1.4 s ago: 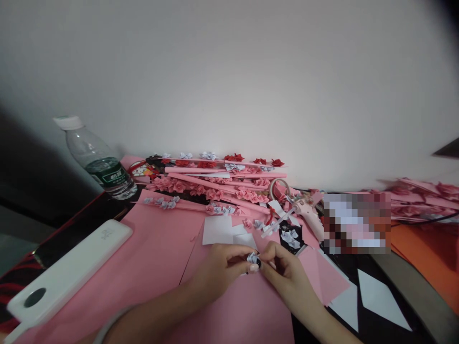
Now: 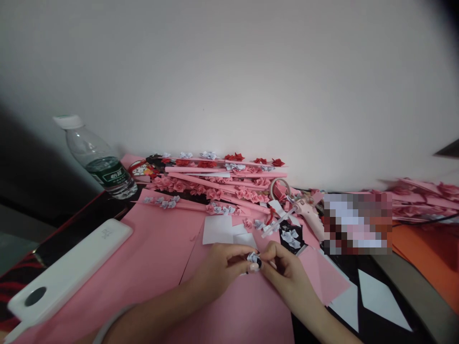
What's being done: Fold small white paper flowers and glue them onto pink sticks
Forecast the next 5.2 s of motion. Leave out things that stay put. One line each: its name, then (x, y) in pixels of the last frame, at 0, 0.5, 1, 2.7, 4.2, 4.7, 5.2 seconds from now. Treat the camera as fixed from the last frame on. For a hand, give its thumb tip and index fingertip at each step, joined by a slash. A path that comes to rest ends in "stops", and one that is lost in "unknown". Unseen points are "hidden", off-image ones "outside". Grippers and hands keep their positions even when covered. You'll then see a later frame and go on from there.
small white paper flower: (253, 258) (253, 258) (253, 258) (254, 268) (255, 265) (257, 272) (251, 257)
right hand: (260, 259)/(266, 268) (260, 260)/(266, 268) (261, 259)/(266, 268) (259, 260)/(263, 266) (267, 249)/(272, 262) (259, 257)/(263, 264) (268, 261)/(253, 253)

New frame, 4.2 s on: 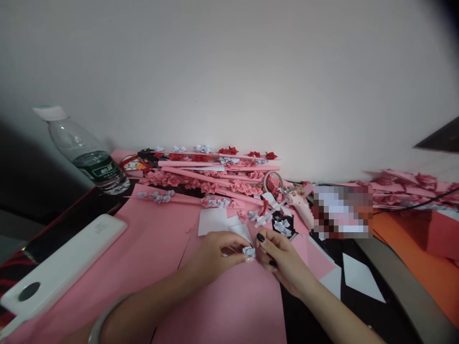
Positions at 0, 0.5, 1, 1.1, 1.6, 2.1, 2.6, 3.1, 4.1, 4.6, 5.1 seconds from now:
small white paper flower: (249, 252) (251, 258) (245, 246) (246, 247) (246, 250) (242, 243) (245, 255) (247, 251) (247, 251) (247, 250) (245, 255)
left hand: (249, 257)/(252, 252) (253, 269)/(255, 262) (250, 253)/(248, 246) (249, 253)/(248, 247) (245, 255)/(247, 250) (246, 245)/(245, 242) (248, 260)/(250, 258) (248, 256)/(249, 257) (248, 258)/(248, 254) (250, 256)/(248, 253) (248, 261)/(247, 259)
right hand: (259, 237)/(264, 249) (253, 244)/(256, 251) (261, 248)/(247, 241) (258, 248)/(245, 241) (256, 248)/(245, 249) (258, 247)/(244, 242) (253, 253)/(253, 259) (255, 247)/(258, 256) (252, 247)/(258, 255) (253, 245)/(257, 254) (250, 256)/(252, 258)

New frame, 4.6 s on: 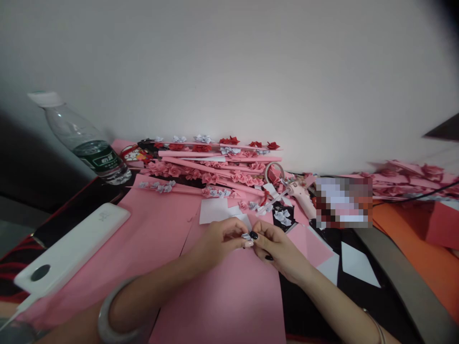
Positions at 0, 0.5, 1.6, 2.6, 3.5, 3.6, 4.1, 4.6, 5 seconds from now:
small white paper flower: (247, 237) (245, 242) (248, 245) (245, 233) (246, 239) (246, 238) (247, 243) (246, 229) (247, 223)
left hand: (250, 243)/(249, 240) (248, 248)/(247, 245) (250, 251)/(248, 249) (246, 238)/(253, 230) (246, 243)/(248, 243) (245, 242)/(248, 243) (248, 248)/(248, 244) (248, 237)/(249, 226) (241, 217)/(244, 217)
right hand: (253, 232)/(257, 241) (250, 242)/(252, 244) (250, 234)/(258, 243) (261, 226)/(258, 235) (251, 235)/(255, 242) (251, 234)/(256, 242) (250, 234)/(258, 243) (254, 231)/(254, 231) (263, 220)/(258, 222)

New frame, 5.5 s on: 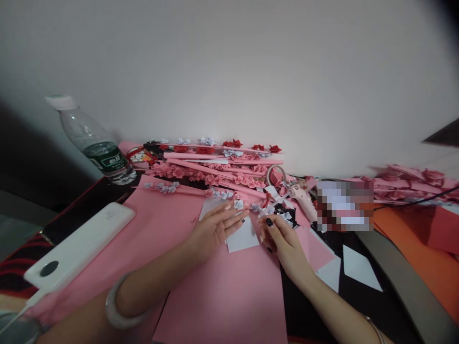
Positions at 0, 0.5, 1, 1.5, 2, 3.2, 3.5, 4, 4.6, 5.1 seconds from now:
small white paper flower: (239, 204) (253, 201) stops
white paper square: (242, 236) (242, 236) (241, 236) (236, 226) (236, 228) (240, 233) (245, 227) (241, 243) (242, 234) (243, 229)
left hand: (232, 209)/(236, 201) (243, 196)/(251, 190) (226, 188)/(229, 186) (216, 197)/(220, 201) (222, 206)/(227, 206) (233, 225)/(236, 225) (236, 227)/(235, 197) (236, 233)/(241, 227) (238, 229)/(247, 232) (240, 236)/(243, 239)
right hand: (268, 221)/(262, 225) (265, 227)/(259, 237) (246, 250)/(240, 231) (248, 244)/(238, 240) (255, 238)/(248, 232) (263, 254)/(250, 249) (256, 261)/(244, 251) (257, 241)/(246, 229) (263, 240)/(252, 220) (262, 240)/(246, 225)

